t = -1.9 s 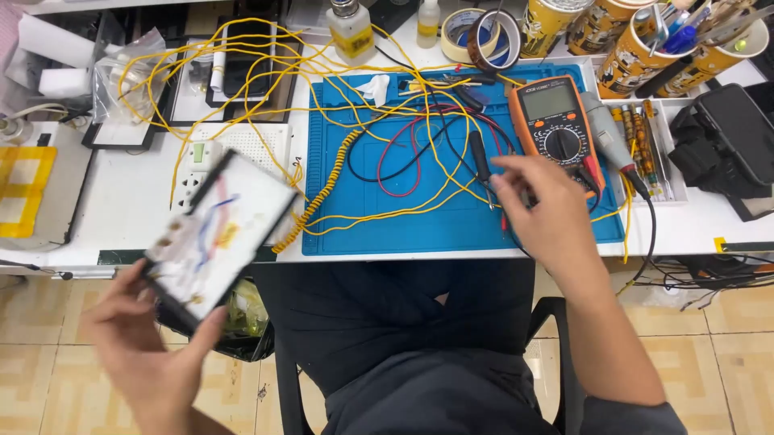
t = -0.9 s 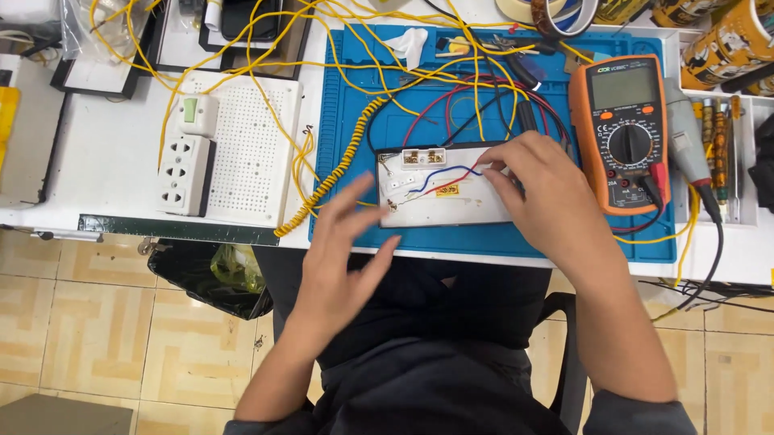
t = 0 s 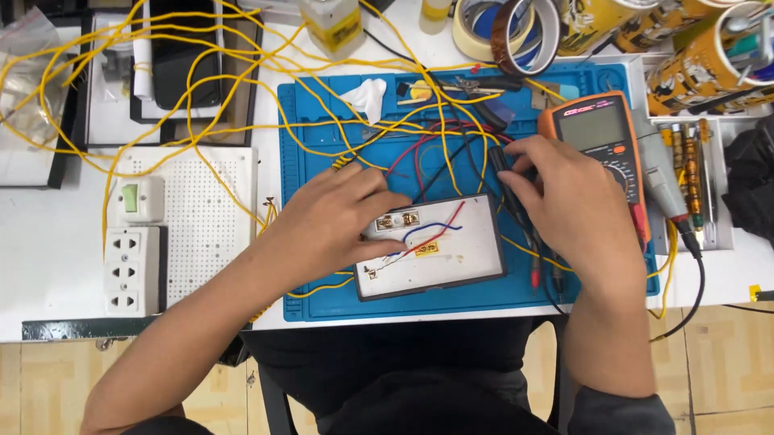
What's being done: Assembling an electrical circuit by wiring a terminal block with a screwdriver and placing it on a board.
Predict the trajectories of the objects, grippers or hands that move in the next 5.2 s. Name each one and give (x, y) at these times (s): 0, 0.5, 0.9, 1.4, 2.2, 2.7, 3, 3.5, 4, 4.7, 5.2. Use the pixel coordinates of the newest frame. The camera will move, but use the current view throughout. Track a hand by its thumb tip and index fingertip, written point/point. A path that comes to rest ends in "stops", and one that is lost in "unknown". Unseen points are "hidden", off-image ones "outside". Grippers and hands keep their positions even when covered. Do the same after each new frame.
white terminal block with brass contacts: (397, 221) (409, 231) (402, 221) (364, 177) (327, 151) (335, 162) (344, 171) (370, 208) (372, 208) (351, 174) (389, 223)
black-handled screwdriver: (505, 179) (566, 142) (509, 182) (449, 178) (459, 192) (459, 192) (459, 192) (459, 192) (459, 192) (459, 192) (492, 139)
small white plastic cover: (378, 249) (378, 249) (378, 249) (378, 249) (366, 259) (381, 246) (387, 245) (387, 245) (387, 245) (387, 245) hidden
left hand: (402, 250)/(406, 204) (405, 231)/(406, 225) (394, 224)/(399, 211) (371, 189)/(368, 149) (341, 162)/(319, 127) (345, 172)/(326, 134) (348, 190)/(343, 152) (368, 225)/(366, 194) (369, 230)/(366, 193) (331, 165)/(358, 124) (391, 181)/(435, 199)
right hand: (506, 175)/(512, 154) (554, 142)/(560, 118) (484, 189)/(481, 158) (476, 177)/(462, 145) (382, 259)/(384, 250) (394, 247)/(393, 240) (403, 211)/(395, 190) (396, 231)/(392, 194) (401, 226)/(397, 189) (484, 169)/(480, 147) (498, 148)/(505, 111)

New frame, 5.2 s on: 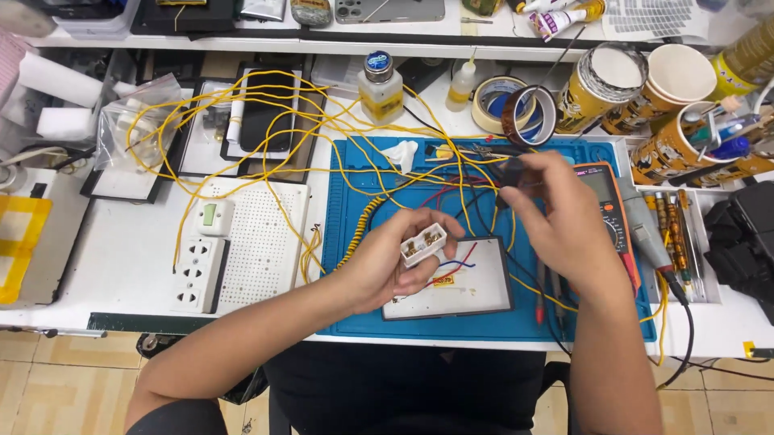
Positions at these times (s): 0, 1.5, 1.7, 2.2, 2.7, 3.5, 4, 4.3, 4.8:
white terminal block with brass contacts: (423, 244) (422, 262) (423, 262) (421, 262) (419, 263) (425, 270) stops
black-handled screwdriver: (508, 181) (451, 248) (449, 251) (450, 241) (447, 245) (449, 253) (453, 256) stops
left hand: (427, 211)/(461, 228) (420, 219)/(447, 264) (421, 220)/(446, 267) (420, 218)/(447, 260) (418, 218)/(439, 270) (423, 222)/(449, 269) stops
right hand: (512, 192)/(518, 165) (466, 261)/(490, 242) (464, 264)/(486, 250) (457, 262)/(500, 243) (466, 264)/(485, 236) (470, 260)/(478, 239) (462, 268)/(467, 246) (469, 279)/(476, 246) (454, 269)/(473, 249)

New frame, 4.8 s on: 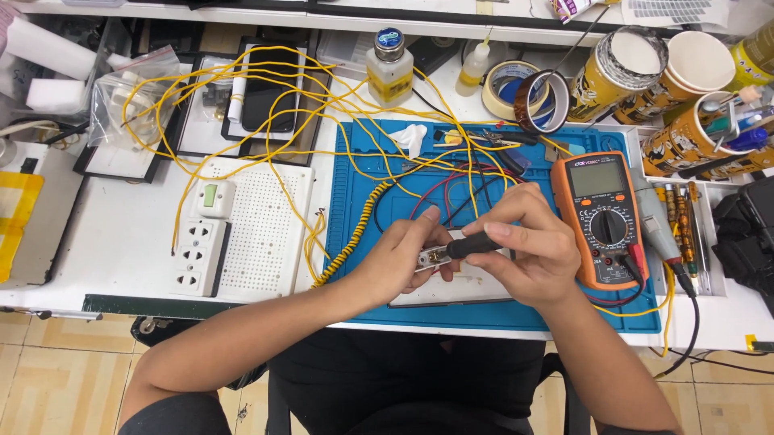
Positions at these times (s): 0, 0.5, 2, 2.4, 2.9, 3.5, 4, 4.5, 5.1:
black-handled screwdriver: (472, 244) (465, 242) (470, 250) (479, 260) (484, 267) (478, 262) (485, 261) (472, 259) (464, 259)
left hand: (433, 211)/(459, 263) (432, 208)/(461, 263) (419, 205)/(446, 267) (412, 205)/(453, 262) (397, 225)/(454, 269) (396, 218)/(452, 263) (407, 219)/(454, 268) (413, 221)/(453, 275) (412, 206)/(451, 260)
right hand: (465, 257)/(487, 235) (480, 264)/(476, 239) (481, 261)/(496, 247) (469, 277)/(523, 264) (485, 287)/(528, 281) (511, 278)/(513, 272) (486, 277)/(540, 277) (490, 273)/(501, 260) (456, 269)/(455, 264)

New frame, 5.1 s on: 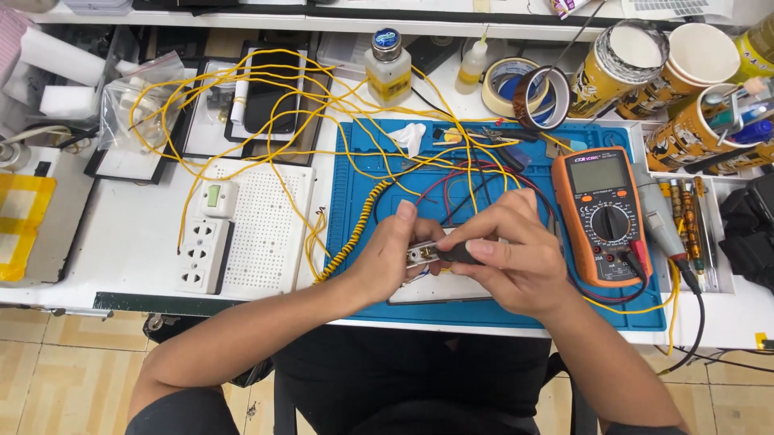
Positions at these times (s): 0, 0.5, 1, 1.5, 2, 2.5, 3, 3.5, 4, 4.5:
white terminal block with brass contacts: (421, 254) (418, 255) (418, 257) (418, 260) (419, 260) (417, 252) (418, 248) (424, 263) (426, 278) (429, 287)
black-handled screwdriver: (458, 254) (469, 251) (465, 253) (468, 256) (461, 254) (464, 252) (467, 246) (470, 251) (479, 265) (471, 266)
left hand: (408, 203)/(449, 257) (403, 198)/(445, 256) (406, 204)/(444, 259) (407, 207)/(447, 268) (412, 203)/(441, 267) (406, 199)/(439, 257) (400, 194)/(439, 249) (414, 207)/(450, 273) (426, 215)/(454, 294) (431, 218)/(452, 308)
right hand: (451, 264)/(449, 258) (459, 263)/(473, 250) (461, 266)/(474, 255) (461, 278)/(482, 260) (444, 270)/(464, 255) (447, 260)/(471, 251) (455, 258)/(483, 247) (471, 283)/(493, 247) (466, 291)/(486, 263) (461, 287)/(469, 259)

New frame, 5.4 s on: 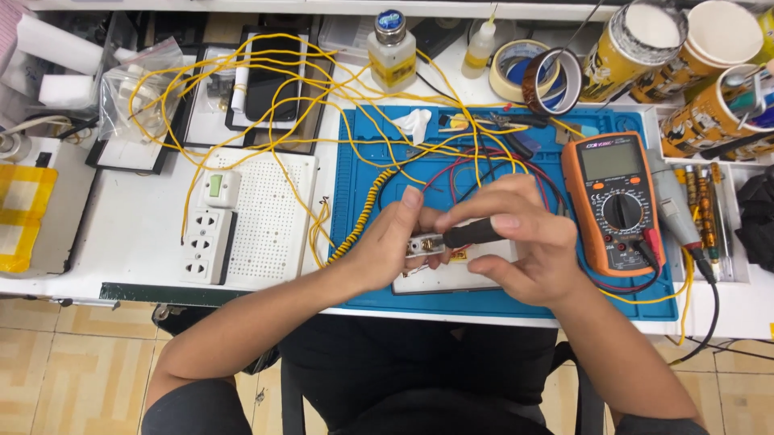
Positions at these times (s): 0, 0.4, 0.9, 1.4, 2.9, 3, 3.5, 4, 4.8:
white terminal block with brass contacts: (424, 245) (416, 233) (424, 217) (419, 202) (395, 276) (394, 278) (397, 253) (395, 263) (394, 285)
black-handled screwdriver: (469, 233) (483, 262) (478, 234) (468, 223) (419, 284) (433, 294) (426, 261) (444, 220) (458, 224)
left hand: (415, 187)/(450, 251) (400, 194)/(441, 242) (419, 179)/(433, 225) (426, 183)/(428, 210) (380, 253)/(415, 249) (376, 253)/(412, 256) (381, 237)/(407, 245) (382, 240)/(414, 256) (386, 265)/(413, 279)
right hand: (457, 265)/(488, 228) (450, 278)/(464, 244) (456, 241)/(444, 221) (471, 235)/(473, 214) (428, 280)/(416, 301) (417, 301)/(421, 280) (431, 266)/(437, 270) (434, 229)/(440, 214) (445, 240)/(449, 203)

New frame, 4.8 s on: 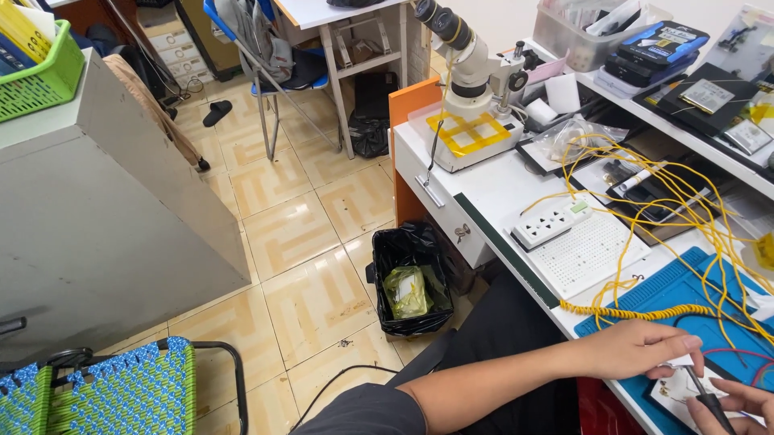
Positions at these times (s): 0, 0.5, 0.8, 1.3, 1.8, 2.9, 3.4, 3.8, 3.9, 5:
white terminal block with brass contacts: (678, 361) (681, 356) (682, 358) (678, 360) (696, 364) (664, 362) stops
black-handled screwdriver: (711, 405) (714, 393) (721, 415) (709, 410) (721, 400) (771, 381) (761, 367) (758, 362) (756, 363) (737, 362)
left hand: (695, 342)/(699, 373) (695, 335)/(700, 369) (697, 339)/(700, 372) (692, 339)/(695, 368) (711, 339)/(724, 375) (675, 341)/(701, 366) stops
right hand: (682, 402)/(718, 382) (711, 389)/(722, 388) (690, 400)/(722, 387) (680, 400)/(705, 377) (736, 391)/(719, 383) (751, 379)/outside (739, 368)/outside (744, 366)/outside (743, 369)/outside (731, 369)/(742, 363)

